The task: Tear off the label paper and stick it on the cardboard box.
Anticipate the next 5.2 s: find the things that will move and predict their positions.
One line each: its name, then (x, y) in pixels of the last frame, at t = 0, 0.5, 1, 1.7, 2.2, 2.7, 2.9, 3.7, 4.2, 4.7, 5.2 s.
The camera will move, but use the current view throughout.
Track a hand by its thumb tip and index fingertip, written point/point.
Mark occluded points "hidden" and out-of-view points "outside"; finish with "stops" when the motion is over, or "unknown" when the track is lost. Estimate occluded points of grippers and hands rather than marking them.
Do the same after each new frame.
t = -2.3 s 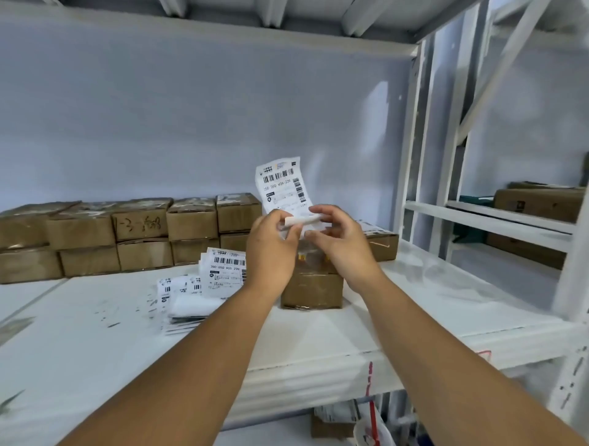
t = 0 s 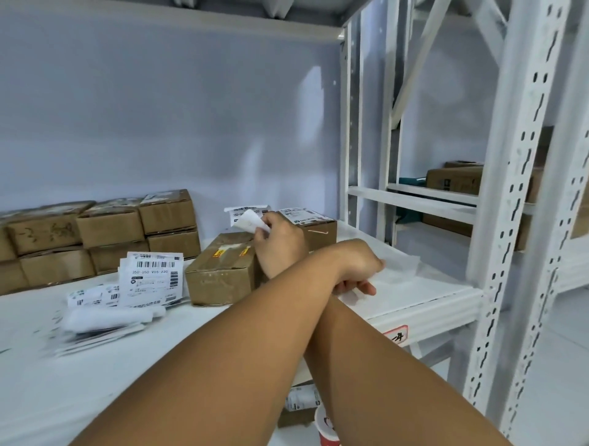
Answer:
small cardboard box with yellow sticker: (224, 269) (224, 269) (229, 251) (188, 219) (195, 221) (198, 223) (199, 222) (197, 223) (195, 223) (185, 217) (180, 214)
white shipping label: hidden (274, 209) (275, 187) (215, 199) (227, 194) (228, 196) (230, 197) (231, 201) (228, 200) (203, 194) (203, 192)
left hand: (379, 256)/(367, 276) (218, 234)/(221, 240) (227, 236)/(225, 226) (210, 215)/(191, 196) (210, 219)/(197, 197) (214, 220)/(198, 196) (215, 219)/(199, 197) (216, 219)/(193, 198) (213, 217)/(189, 201) (187, 207)/(155, 201) (202, 212)/(185, 199)

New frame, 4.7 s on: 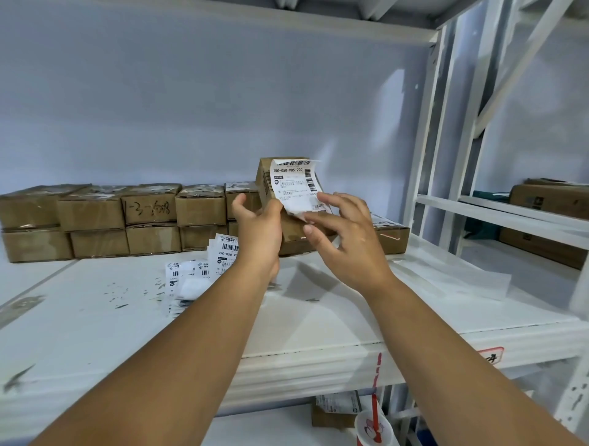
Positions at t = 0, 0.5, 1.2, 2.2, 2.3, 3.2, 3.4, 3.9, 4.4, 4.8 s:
small cardboard box with yellow sticker: (294, 207) (296, 204) (324, 194) (302, 217) (296, 220) (315, 233) (315, 234) (343, 226) (327, 199) (315, 194)
white shipping label: (296, 188) (297, 186) (323, 180) (300, 207) (293, 210) (320, 236) (319, 237) (352, 219) (328, 184) (314, 179)
left hand: (280, 198)/(247, 190) (292, 204)/(274, 190) (315, 212)/(304, 184) (283, 194)/(265, 190) (270, 187)/(264, 192) (318, 190)/(305, 175) (310, 187)/(307, 177) (338, 217)/(313, 187) (315, 210)/(296, 199) (311, 206)/(285, 186)
right hand: (306, 224)/(301, 214) (320, 209)/(310, 205) (342, 201)/(336, 192) (330, 232)/(310, 200) (325, 236)/(306, 202) (343, 191)/(334, 188) (343, 191)/(334, 188) (387, 184)/(352, 189) (347, 200)/(345, 200) (333, 210)/(331, 201)

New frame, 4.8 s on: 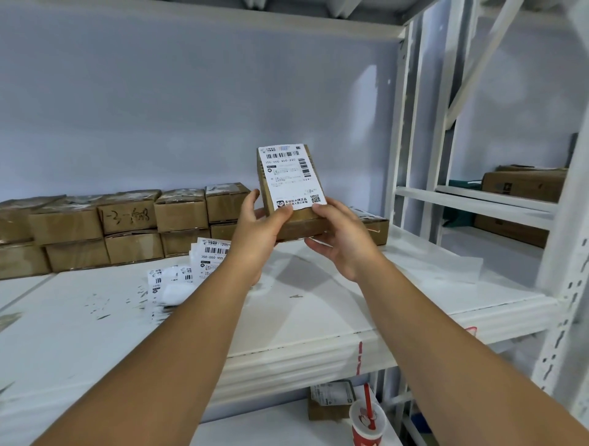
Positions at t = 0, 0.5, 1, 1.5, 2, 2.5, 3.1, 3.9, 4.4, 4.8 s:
small cardboard box with yellow sticker: (293, 192) (336, 173) (360, 201) (359, 202) (354, 200) (345, 200) (344, 199) (349, 200) stops
white shipping label: (291, 177) (334, 161) (356, 185) (358, 187) (356, 187) (345, 186) (343, 186) (350, 186) stops
left hand: (290, 205)/(263, 186) (344, 206)/(338, 175) (356, 215)/(356, 189) (351, 215)/(333, 194) (366, 229)/(343, 200) (353, 221)/(341, 202) (353, 217)/(343, 204) (336, 196)/(331, 177) (213, 212)/(216, 205) (201, 220)/(207, 213)
right hand: (311, 207)/(310, 199) (362, 174)/(360, 180) (382, 184)/(374, 196) (380, 194)/(392, 190) (373, 197)/(390, 176) (344, 196)/(350, 188) (343, 201)/(352, 192) (349, 193)/(352, 180) (254, 213)/(251, 188) (215, 209)/(230, 182)

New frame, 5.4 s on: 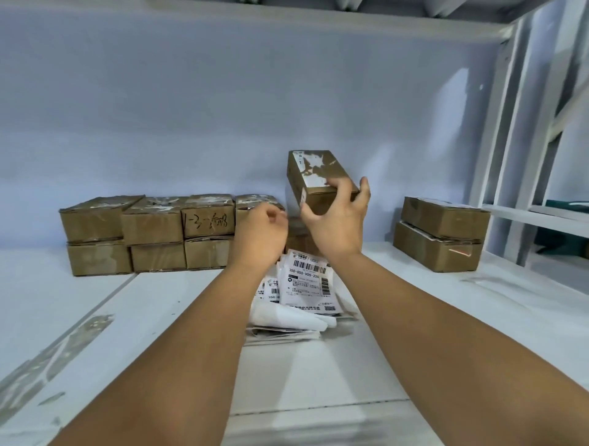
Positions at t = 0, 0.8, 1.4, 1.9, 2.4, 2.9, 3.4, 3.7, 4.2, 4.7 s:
cardboard box with torn label remnants: (320, 181) (300, 179) (293, 188) (280, 183) (292, 188) (294, 191) (296, 195) (297, 197) (294, 202) (300, 205)
white shipping label: (308, 283) (308, 283) (317, 276) (326, 279) (329, 288) (329, 291) (328, 291) (325, 290) (316, 287) (315, 283)
left hand: (282, 208)/(285, 211) (299, 195)/(283, 186) (295, 198)/(279, 193) (282, 188)/(262, 187) (293, 195)/(276, 191) (296, 199)/(283, 196) (298, 199)/(285, 196) (299, 200)/(284, 197) (295, 204)/(290, 206) (298, 202)/(301, 210)
right hand: (304, 203)/(329, 180) (338, 232)/(338, 227) (320, 246)/(319, 245) (325, 252)/(327, 251) (329, 280)/(318, 270) (329, 281)/(333, 278) (322, 281)/(327, 276) (319, 282)/(331, 275) (319, 286)/(333, 280) (316, 280)/(325, 275)

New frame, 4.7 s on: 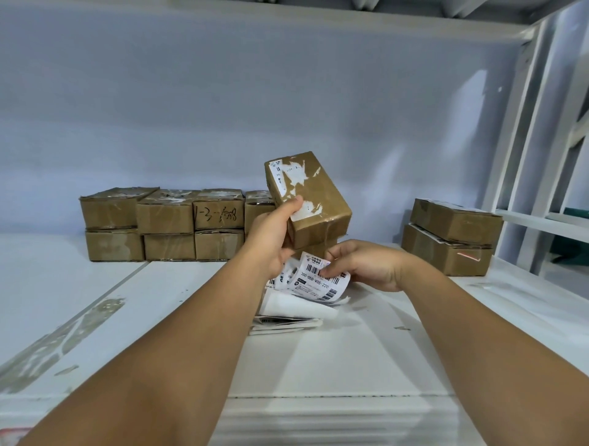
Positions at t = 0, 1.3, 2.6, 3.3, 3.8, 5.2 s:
cardboard box with torn label remnants: (308, 201) (311, 219) (315, 202) (299, 170) (308, 158) (475, 300)
white shipping label: (318, 279) (318, 284) (327, 274) (362, 219) (408, 201) (435, 255)
left hand: (306, 198)/(309, 206) (305, 212)/(303, 225) (303, 199)/(312, 205) (287, 178)/(282, 181) (304, 174)/(265, 162) (407, 216)/(421, 222)
right hand: (320, 276)/(329, 272) (318, 281)/(306, 269) (328, 268)/(313, 258) (363, 215)/(372, 209) (398, 192)/(395, 193) (434, 221)/(438, 220)

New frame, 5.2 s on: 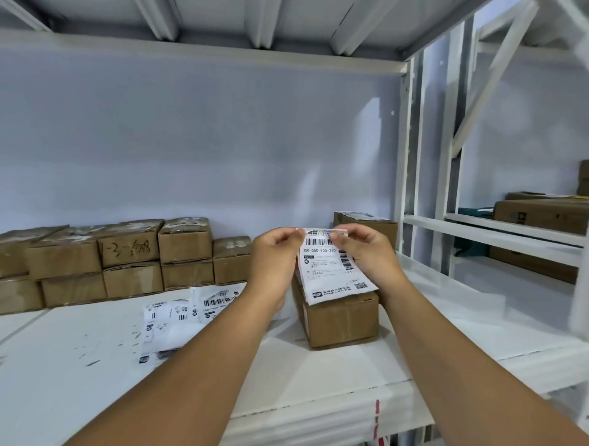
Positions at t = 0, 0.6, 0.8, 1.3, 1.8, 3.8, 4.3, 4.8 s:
white shipping label: (329, 266) (327, 269) (319, 260) (335, 243) (334, 232) hidden hidden (349, 220)
left hand: (303, 233)/(313, 237) (295, 247)/(308, 246) (284, 232)/(292, 229) (315, 224)/(319, 221) (301, 226)/(312, 233) unknown
right hand: (328, 235)/(331, 234) (326, 239)/(342, 230) (334, 226)/(348, 230) (331, 221)/(326, 223) (327, 227)/(332, 231) unknown

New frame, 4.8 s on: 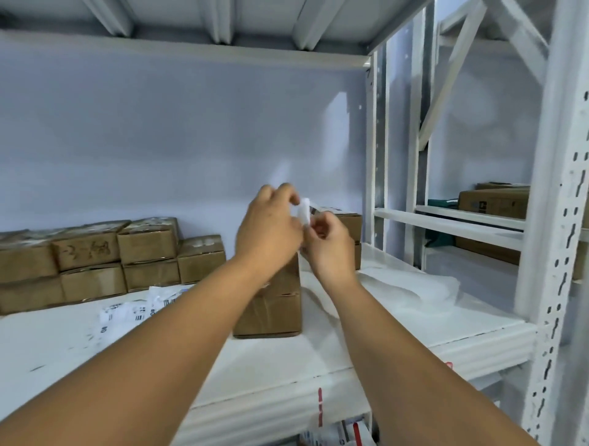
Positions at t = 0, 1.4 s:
white shipping label: (305, 213) (278, 235)
left hand: (285, 215)/(299, 201) (259, 215)/(253, 210)
right hand: (306, 225)/(305, 228) (306, 212)/(303, 209)

